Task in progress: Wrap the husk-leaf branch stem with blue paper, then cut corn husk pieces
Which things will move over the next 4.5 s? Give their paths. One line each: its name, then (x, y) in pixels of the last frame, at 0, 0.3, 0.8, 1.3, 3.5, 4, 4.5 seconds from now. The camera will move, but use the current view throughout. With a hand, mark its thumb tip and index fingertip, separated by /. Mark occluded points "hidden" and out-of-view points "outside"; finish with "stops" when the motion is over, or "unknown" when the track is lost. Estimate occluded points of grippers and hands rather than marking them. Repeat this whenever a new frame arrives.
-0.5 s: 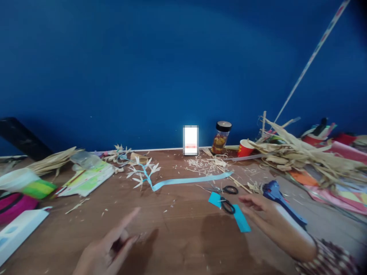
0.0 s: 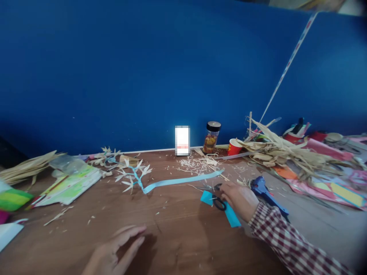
left hand: (140, 242)/(145, 230) (153, 243)/(159, 234) (139, 204)/(140, 200) (137, 193)/(138, 188) (145, 192)/(144, 190) (144, 193)/(143, 192) (141, 191)/(141, 191)

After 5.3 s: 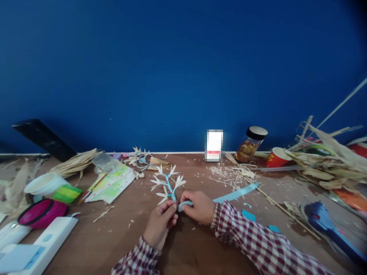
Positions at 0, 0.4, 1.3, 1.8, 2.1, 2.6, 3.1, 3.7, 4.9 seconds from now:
husk-leaf branch with blue stem: (169, 183) (171, 184) (170, 187) (168, 187) (170, 187) (169, 186) (172, 184) (171, 185) (178, 187)
long light blue paper strip: (225, 198) (232, 200) (233, 203) (234, 201) (234, 202) (231, 206) stops
left hand: (180, 204)/(177, 205) (179, 204)/(177, 198) (179, 204)/(180, 199) (178, 203)/(179, 200) (180, 205)/(180, 201) (178, 204)/(178, 197) (179, 204)/(182, 198) (179, 205)/(179, 198) (183, 207)/(182, 202)
right hand: (183, 207)/(181, 207) (180, 207)/(181, 209) (180, 210)/(182, 211) (183, 210)/(185, 211) (184, 212)/(186, 214) (181, 219)/(185, 220) (179, 211)/(180, 216) (179, 214)/(184, 219) (185, 217)/(187, 219)

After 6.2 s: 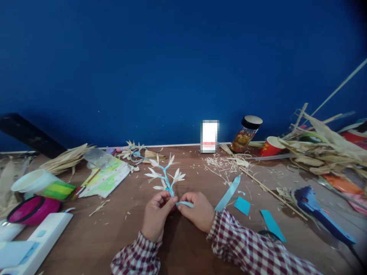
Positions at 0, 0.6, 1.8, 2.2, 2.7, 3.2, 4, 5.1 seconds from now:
husk-leaf branch with blue stem: (167, 179) (169, 176) (172, 172) (169, 175) (170, 176) (168, 178) (174, 179) (173, 178)

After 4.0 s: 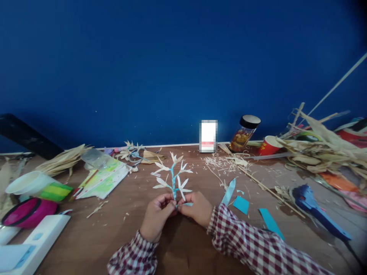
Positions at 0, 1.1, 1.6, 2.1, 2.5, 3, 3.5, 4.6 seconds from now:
long light blue paper strip: (228, 196) (228, 194) (197, 201) (218, 192) (218, 189) (217, 188) (215, 190) (214, 190)
right hand: (179, 208)/(178, 210) (182, 200)/(183, 206) (208, 195)/(211, 197) (255, 175)/(256, 178) (257, 170)/(258, 172) (274, 160)/(278, 164) unknown

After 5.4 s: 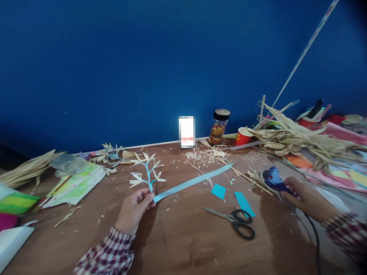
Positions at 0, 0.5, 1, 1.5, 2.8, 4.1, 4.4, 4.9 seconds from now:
long light blue paper strip: (195, 181) (194, 181) (193, 182) (188, 185) (199, 179) stops
blue hot glue gun: (278, 182) (302, 173) (314, 157) (225, 178) (177, 181) (181, 179) (183, 179) (176, 191)
left hand: (156, 193)/(153, 191) (156, 196)/(152, 191) (156, 195)/(153, 191) (157, 195)/(154, 190) (154, 222)/(159, 213) (159, 228)/(161, 205) (159, 229)/(161, 208) (159, 229)/(160, 211)
right hand: (282, 190)/(284, 186) (294, 182)/(302, 175) (318, 169)/(327, 179) (232, 191)/(234, 202) (174, 196)/(176, 194) (180, 191)/(180, 190) (182, 196)/(183, 190) (183, 193)/(179, 211)

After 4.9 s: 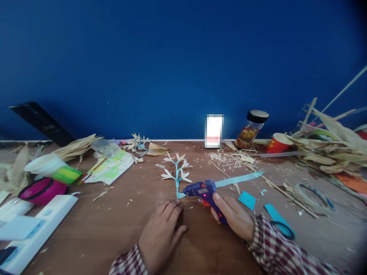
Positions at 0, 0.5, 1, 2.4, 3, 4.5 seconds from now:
right hand: (214, 193)/(208, 211) (210, 195)/(206, 214) (206, 197)/(208, 218) (206, 197)/(205, 214) (207, 199)/(207, 214) (205, 195)/(207, 211)

